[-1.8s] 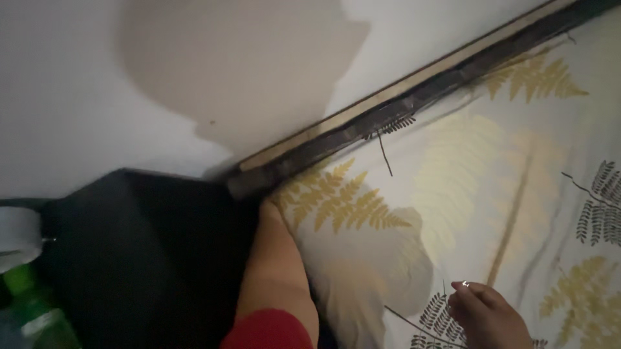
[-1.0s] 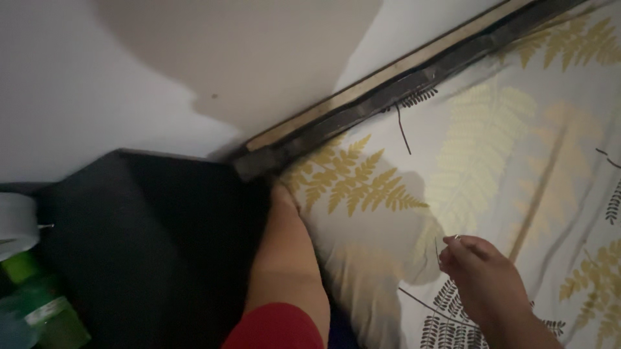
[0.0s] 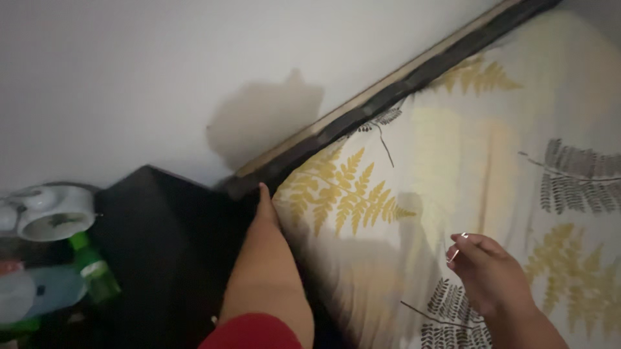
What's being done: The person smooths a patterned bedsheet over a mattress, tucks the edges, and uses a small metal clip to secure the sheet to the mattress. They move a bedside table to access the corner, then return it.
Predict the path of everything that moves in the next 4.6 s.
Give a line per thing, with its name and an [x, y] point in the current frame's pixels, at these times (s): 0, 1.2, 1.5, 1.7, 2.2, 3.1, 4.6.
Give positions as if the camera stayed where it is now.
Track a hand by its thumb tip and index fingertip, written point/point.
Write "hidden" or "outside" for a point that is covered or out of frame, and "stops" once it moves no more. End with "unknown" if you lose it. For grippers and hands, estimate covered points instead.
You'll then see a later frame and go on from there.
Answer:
mattress with fern-patterned bedsheet: [466, 194] [477, 249] [467, 247] [463, 257] [471, 185] [489, 222] [507, 240]
small metal safety pin: [458, 247] [393, 191] [394, 205] [395, 214] [387, 220] [388, 217] [417, 235]
left hand: [262, 182]/[293, 191] [364, 221]/[357, 219] [364, 225]/[359, 219] [364, 219]/[358, 215] [368, 214]/[362, 212] stops
right hand: [462, 241]/[455, 241] [401, 193]/[392, 184] [398, 199]/[400, 187] [402, 218]/[402, 202] [396, 231]/[400, 225] [391, 228]/[401, 210] [397, 253]/[402, 230]

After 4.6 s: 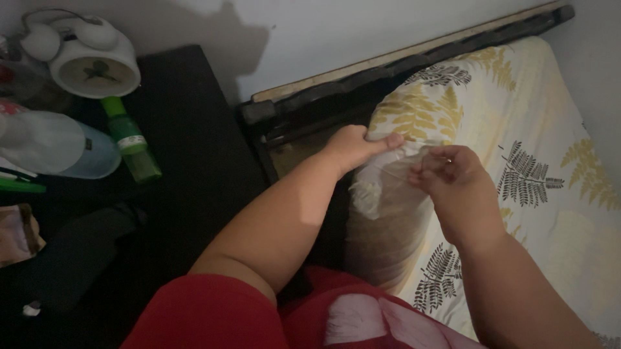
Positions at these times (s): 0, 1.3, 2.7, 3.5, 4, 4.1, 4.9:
mattress with fern-patterned bedsheet: [505, 184] [491, 187] [479, 188] stops
small metal safety pin: [444, 161] [422, 147] [413, 149] [404, 145] [401, 153] [403, 155] [387, 154]
left hand: [401, 141]/[381, 148] [403, 141]/[384, 149] [397, 138]/[379, 121] stops
right hand: [422, 172]/[429, 156] [419, 169]/[421, 163] [406, 169]/[412, 166] [399, 165]/[408, 157] [397, 173]/[402, 164] [396, 173]/[405, 167] [395, 178]/[397, 171]

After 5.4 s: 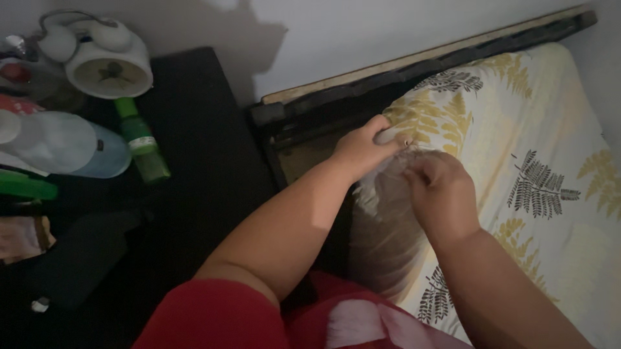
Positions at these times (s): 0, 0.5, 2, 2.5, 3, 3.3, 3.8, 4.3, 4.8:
small metal safety pin: [406, 149] [406, 146] [406, 152] [401, 153] [400, 149] [405, 149] [408, 151] [425, 161] [442, 171]
right hand: [407, 174]/[413, 168] [409, 167]/[413, 163] [402, 171]/[409, 163] [400, 176]/[406, 164] [398, 171]/[406, 160] [401, 171]/[410, 161] [411, 174]/[416, 167] [410, 170]/[412, 142] [432, 172]/[437, 163]

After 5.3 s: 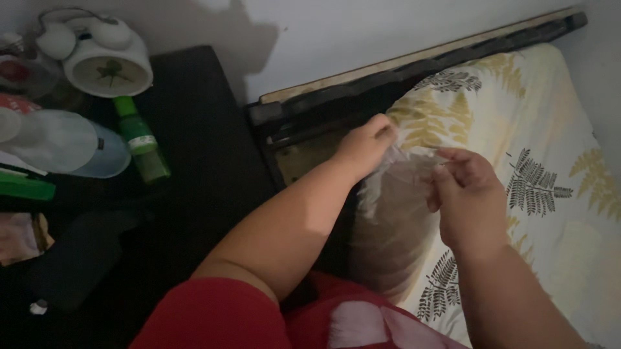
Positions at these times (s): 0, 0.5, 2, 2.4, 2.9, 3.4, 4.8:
mattress with fern-patterned bedsheet: [512, 194] [500, 187] [497, 185] [498, 185] [496, 186] [492, 183] [479, 183]
small metal safety pin: [437, 161] [438, 160] [425, 142] [418, 152] [418, 149] [415, 144] [402, 154]
left hand: [396, 132]/[392, 128] [395, 147]/[403, 126] [399, 151]/[401, 130] stops
right hand: [436, 168]/[438, 156] [430, 161]/[440, 157] [420, 149]/[432, 138] [413, 159]/[426, 145] [425, 152]/[413, 155] [413, 151]/[411, 154] [401, 174]/[405, 168]

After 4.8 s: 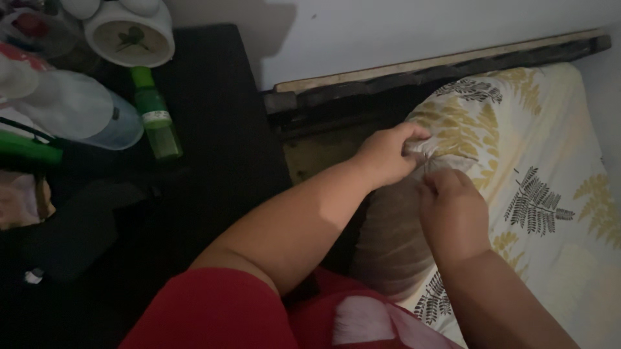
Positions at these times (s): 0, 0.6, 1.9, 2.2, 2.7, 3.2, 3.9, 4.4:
small metal safety pin: [427, 165] [428, 161] [425, 148] [428, 148] [445, 166] [437, 167] [433, 142] [424, 160]
right hand: [423, 185]/[429, 180] [426, 174]/[429, 174] [425, 164]/[429, 165] [428, 165]/[430, 167] [440, 184]/[449, 189] [442, 181]/[450, 181] [436, 158]/[439, 159] [431, 174]/[432, 163]

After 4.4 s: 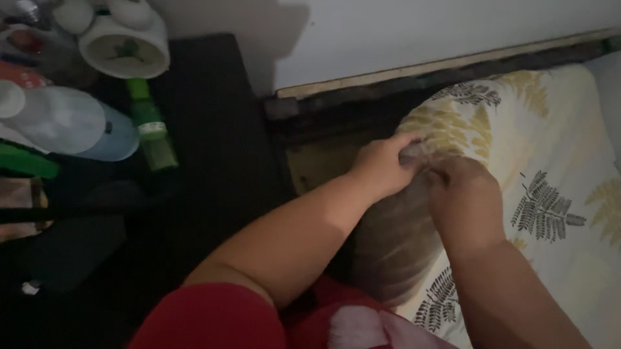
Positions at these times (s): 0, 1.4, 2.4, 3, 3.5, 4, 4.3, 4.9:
mattress with fern-patterned bedsheet: [512, 206] [510, 203] [497, 193] [489, 186] [504, 195] [494, 202] [492, 196] [486, 189]
small metal safety pin: [426, 161] [427, 140] hidden hidden [435, 169] [485, 117] hidden hidden
left hand: [426, 161]/[423, 135] [409, 157]/[409, 140] [411, 151]/[413, 136] [402, 154]/[410, 134] [402, 145]/[406, 131] [420, 150]/[407, 124] [420, 151]/[407, 128] [417, 153]/[414, 126]
right hand: [434, 175]/[435, 164] [424, 164]/[433, 156] [434, 146]/[439, 142] [433, 138]/[437, 133] [440, 175]/[445, 164] [484, 125]/[479, 121] [452, 121]/[452, 117] [445, 114]/[443, 112]

